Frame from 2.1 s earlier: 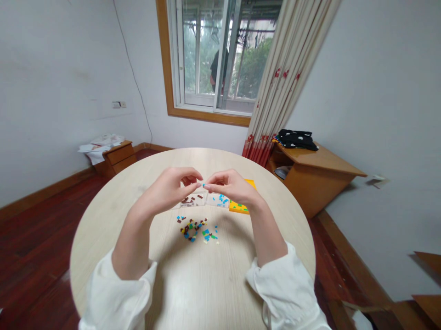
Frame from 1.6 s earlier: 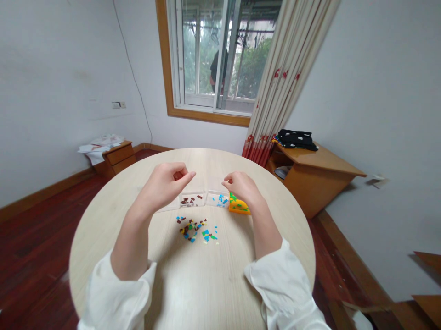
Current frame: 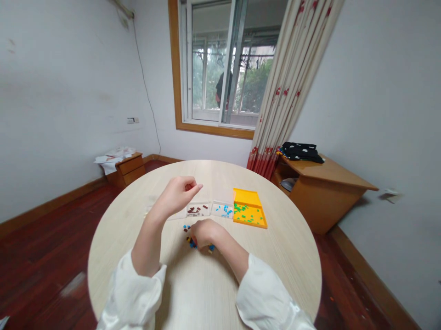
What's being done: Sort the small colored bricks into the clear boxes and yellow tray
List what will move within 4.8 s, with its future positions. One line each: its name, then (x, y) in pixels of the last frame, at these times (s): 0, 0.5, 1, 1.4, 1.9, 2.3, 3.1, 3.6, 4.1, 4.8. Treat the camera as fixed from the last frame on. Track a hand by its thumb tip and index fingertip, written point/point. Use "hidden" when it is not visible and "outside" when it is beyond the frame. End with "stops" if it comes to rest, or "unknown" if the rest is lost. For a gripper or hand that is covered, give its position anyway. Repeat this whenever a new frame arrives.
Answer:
small light blue brick: hidden hidden hidden hidden (204, 199) (205, 194) (205, 197) (205, 197) (204, 196) (205, 189)
left hand: (202, 185)/(191, 195) (203, 186)/(193, 196) (203, 186)/(193, 196) (205, 190)/(198, 199) (203, 195)/(202, 201) (206, 198)/(203, 203) (204, 197)/(203, 203) (206, 199)/(203, 204) (203, 197)/(203, 203) (204, 190)/(205, 194)
right hand: (205, 250)/(198, 243) (200, 253)/(196, 243) (200, 239)/(199, 235) (205, 222)/(202, 226) (208, 201)/(203, 205) (207, 198)/(205, 195) (208, 199)/(205, 199) (208, 199)/(204, 199) (207, 199)/(203, 199) (207, 190)/(203, 193)

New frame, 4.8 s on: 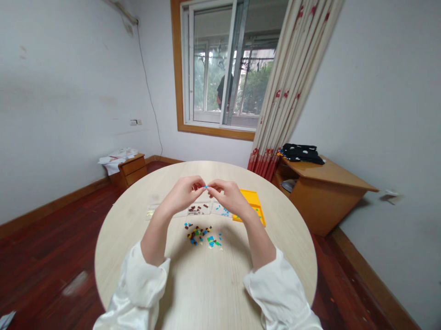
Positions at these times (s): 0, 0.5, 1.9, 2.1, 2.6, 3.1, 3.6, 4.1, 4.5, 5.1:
small blue brick: hidden hidden hidden hidden (200, 228) (203, 197) (209, 187) (210, 187) (209, 186) (223, 188)
right hand: (208, 189)/(204, 191) (208, 190)/(204, 192) (199, 239)/(199, 234) (201, 236)/(200, 232) (208, 234)/(200, 233) (205, 199)/(198, 200) (209, 189)/(208, 190) (210, 189)/(207, 188) (209, 188)/(205, 187) (225, 189)/(219, 189)

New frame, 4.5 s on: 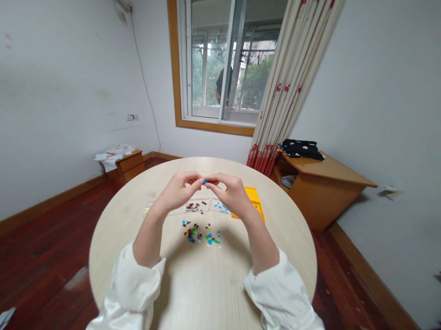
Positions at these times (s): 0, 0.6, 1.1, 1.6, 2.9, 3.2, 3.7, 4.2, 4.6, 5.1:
small blue brick: (206, 182) (221, 184) hidden hidden hidden hidden hidden hidden hidden hidden
left hand: (207, 180)/(204, 190) (200, 180)/(201, 187) (200, 179)/(200, 187) (199, 179)/(199, 186) (201, 188)/(204, 190) (203, 187)/(204, 189) (201, 186)/(205, 187) (203, 186)/(203, 191) (200, 183)/(200, 187) (199, 182)/(199, 186)
right hand: (206, 184)/(201, 183) (223, 185)/(216, 185) (226, 183)/(221, 181) (198, 221)/(194, 220) (203, 190)/(204, 190) (204, 188)/(204, 191) (205, 187)/(205, 191) (202, 187)/(203, 193) (202, 193)/(202, 192) (206, 191)/(201, 187)

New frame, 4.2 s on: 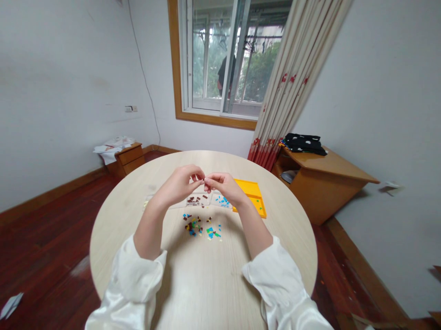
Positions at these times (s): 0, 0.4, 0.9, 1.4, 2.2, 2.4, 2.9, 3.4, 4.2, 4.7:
small dark brown brick: hidden hidden hidden hidden hidden (206, 210) (206, 179) stops
right hand: (204, 180)/(204, 187) (203, 187)/(204, 186) (207, 185)/(202, 181) (211, 211)/(208, 215) (209, 211)/(204, 211) (209, 210)/(206, 212) (206, 180)/(207, 182) stops

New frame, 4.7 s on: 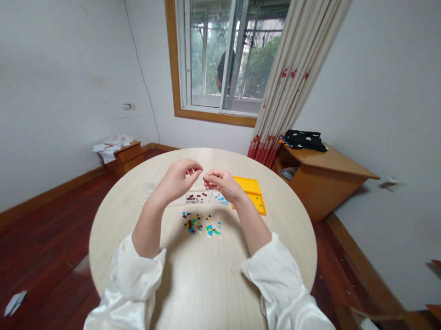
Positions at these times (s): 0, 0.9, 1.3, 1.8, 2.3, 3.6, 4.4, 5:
small dark brown brick: (205, 179) (207, 183) (206, 184) (206, 185) (200, 188) hidden hidden hidden
left hand: (201, 171)/(203, 174) (200, 172)/(202, 176) (200, 172)/(202, 177) (200, 172)/(202, 177) (200, 172)/(202, 176) (200, 175)/(202, 175) (201, 174)/(201, 178) (201, 174)/(198, 183)
right hand: (203, 177)/(205, 181) (207, 181)/(208, 182) (207, 182)/(207, 183) (206, 183)/(206, 184) (202, 192)/(198, 193) (202, 178)/(204, 177) (201, 175)/(200, 174) (198, 175)/(199, 176)

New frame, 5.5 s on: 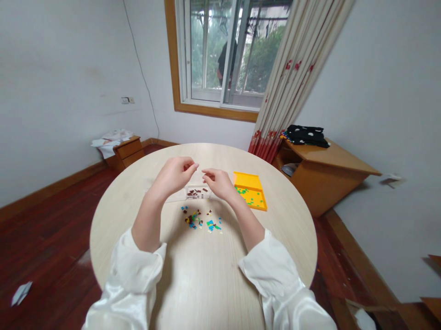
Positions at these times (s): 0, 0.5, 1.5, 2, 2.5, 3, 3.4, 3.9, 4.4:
small brown brick: hidden hidden (199, 165) (201, 165) (202, 165) (200, 166) (204, 177) (193, 193) hidden
left hand: (198, 165)/(194, 175) (197, 165)/(194, 174) (202, 161)/(195, 176) (202, 162)/(198, 174) (203, 163)/(197, 175) (200, 162)/(195, 172) (194, 158)/(192, 165) stops
right hand: (204, 178)/(199, 173) (187, 212)/(184, 213) (199, 169)/(200, 167) (202, 164)/(202, 165) (202, 167)/(196, 165) (202, 168)/(198, 167) (208, 175)/(202, 173) (198, 194)/(192, 195) (187, 207)/(183, 209)

